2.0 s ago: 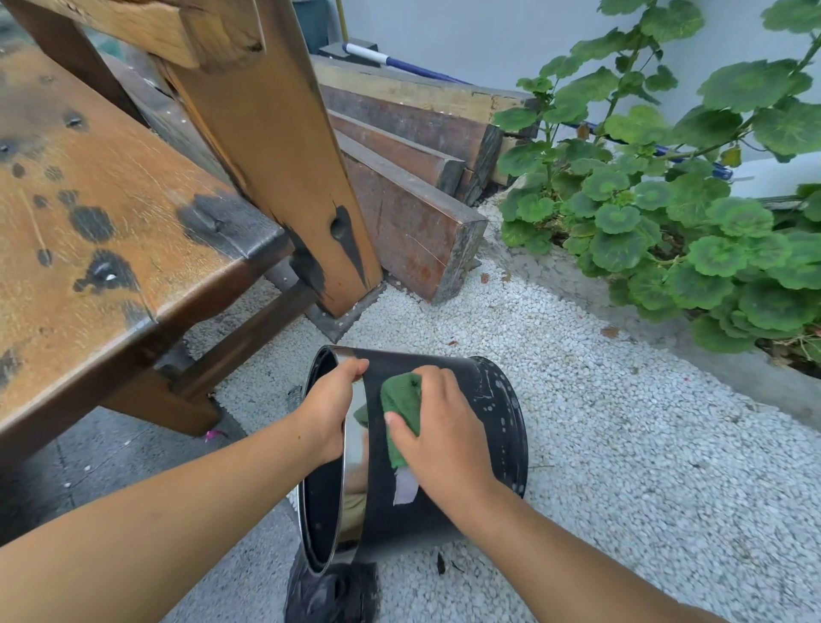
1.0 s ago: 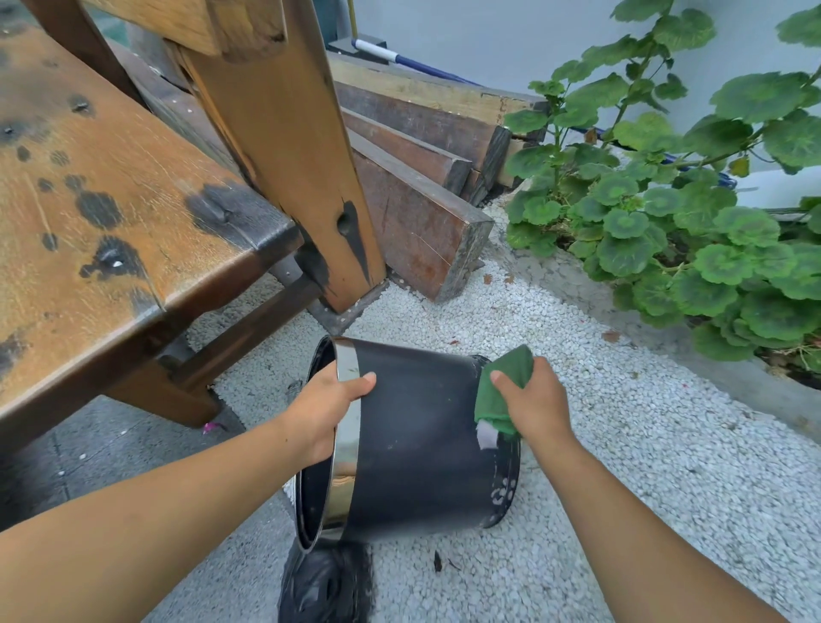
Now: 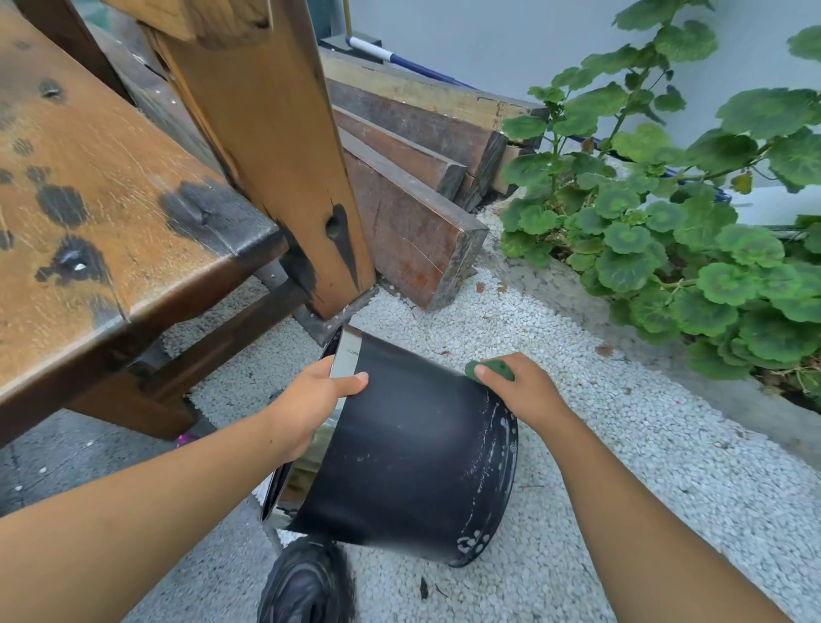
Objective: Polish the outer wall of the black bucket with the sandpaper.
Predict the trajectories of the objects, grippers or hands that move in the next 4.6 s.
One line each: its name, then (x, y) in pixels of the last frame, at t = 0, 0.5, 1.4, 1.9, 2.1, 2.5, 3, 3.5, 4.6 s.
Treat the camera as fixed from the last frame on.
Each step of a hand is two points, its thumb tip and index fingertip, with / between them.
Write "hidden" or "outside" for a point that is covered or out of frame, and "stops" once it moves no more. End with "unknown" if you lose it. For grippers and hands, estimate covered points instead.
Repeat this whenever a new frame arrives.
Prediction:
black bucket with chrome rim: (400, 447) (395, 449) (412, 436) (412, 461) (410, 451) (409, 442) (400, 435) (421, 428) (421, 441)
green sandpaper sheet: (491, 372) (487, 387) (500, 464) (488, 406) (480, 392) (488, 408) (498, 439) (518, 454) (494, 384)
left hand: (366, 374)/(374, 370) (363, 371)/(373, 369) (394, 455)/(398, 437) (379, 397)/(377, 402) (369, 372)/(368, 376) (370, 351)/(372, 357) (367, 344)/(366, 349) (418, 421)/(425, 374) (388, 355)/(369, 357)
right hand: (475, 364)/(482, 378) (474, 380)/(476, 368) (480, 459)/(493, 431) (477, 399)/(482, 415) (469, 387)/(466, 395) (495, 389)/(480, 385) (499, 442)/(505, 410) (513, 452)/(525, 423) (497, 360)/(488, 388)

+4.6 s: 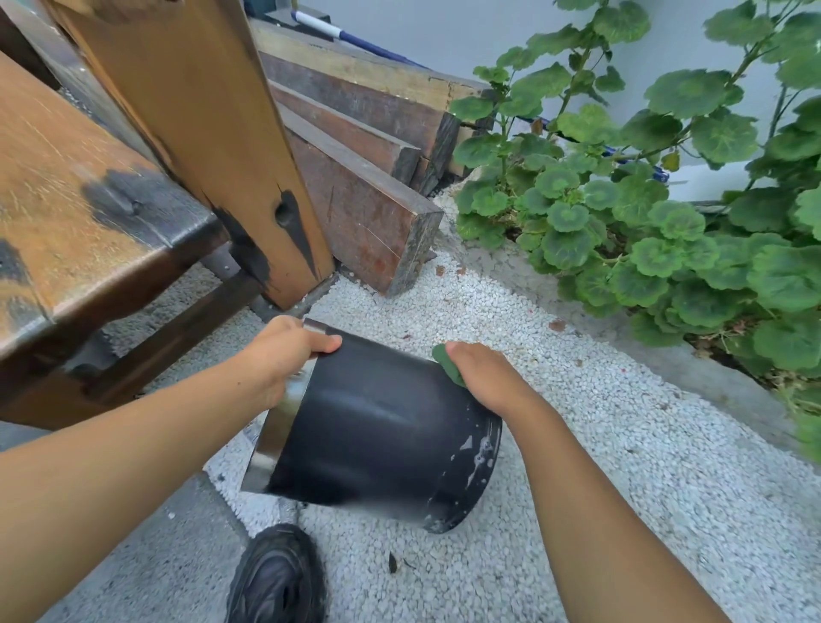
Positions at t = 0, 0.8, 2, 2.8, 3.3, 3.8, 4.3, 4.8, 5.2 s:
black bucket with chrome rim: (377, 424) (374, 413) (370, 404) (367, 414) (369, 413) (398, 386) (394, 371) (398, 369) (401, 365)
green sandpaper sheet: (449, 364) (473, 418) (460, 402) (459, 444) (440, 495) (488, 378) (479, 343) (489, 366) (487, 395)
left hand: (342, 342)/(321, 344) (351, 323)/(341, 328) (332, 359)/(343, 337) (337, 365)/(341, 333) (334, 364)/(337, 346) (349, 336)/(364, 300) (354, 328)/(351, 322) (369, 319)/(357, 317) (375, 316)/(366, 314)
right hand: (451, 341)/(444, 368) (465, 411)/(499, 380) (454, 381)/(465, 385) (458, 425)/(468, 432) (433, 486)/(450, 487) (484, 348)/(499, 367) (474, 314)/(492, 337) (494, 344)/(512, 365) (491, 379)/(507, 391)

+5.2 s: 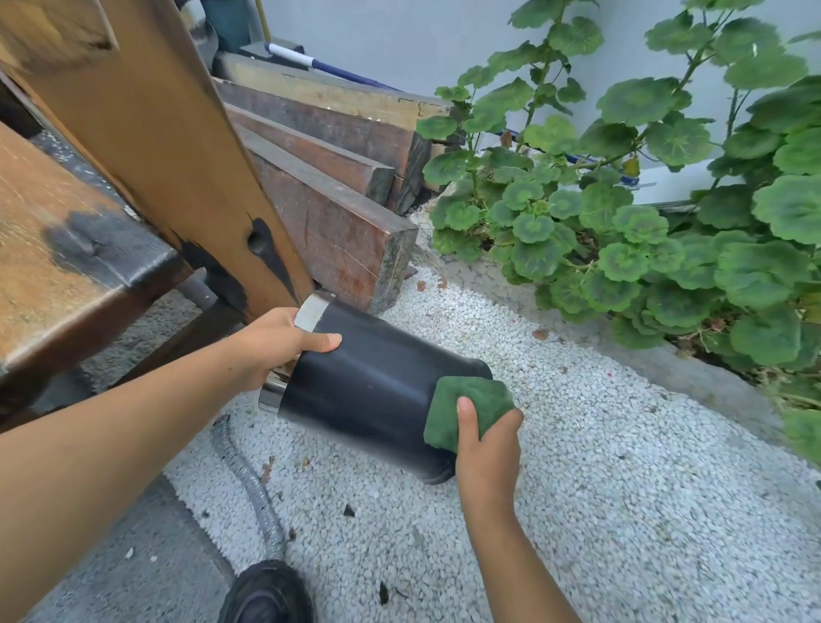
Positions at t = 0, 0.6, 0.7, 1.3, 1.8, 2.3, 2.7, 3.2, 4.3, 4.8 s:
black bucket with chrome rim: (375, 388) (378, 382) (380, 386) (360, 427) (360, 416) (359, 416) (375, 391) (378, 402) (369, 319) (367, 317)
green sandpaper sheet: (464, 412) (457, 432) (469, 415) (466, 409) (433, 481) (423, 512) (468, 501) (461, 341) (440, 276) (440, 270)
left hand: (344, 340)/(337, 338) (346, 337)/(338, 339) (348, 322)/(340, 326) (347, 351)/(338, 334) (338, 345)/(338, 326) (342, 347)/(337, 325) (382, 335)/(373, 303) (459, 418)/(446, 416) (331, 360)/(309, 345) (327, 358)/(318, 346)
right hand: (465, 396)/(486, 407) (450, 423)/(474, 416) (464, 401)/(483, 402) (465, 388)/(472, 399) (429, 472)/(449, 472) (412, 505)/(436, 499) (460, 487)/(463, 476) (452, 316)/(467, 318) (445, 275)/(450, 264) (435, 263)/(455, 259)

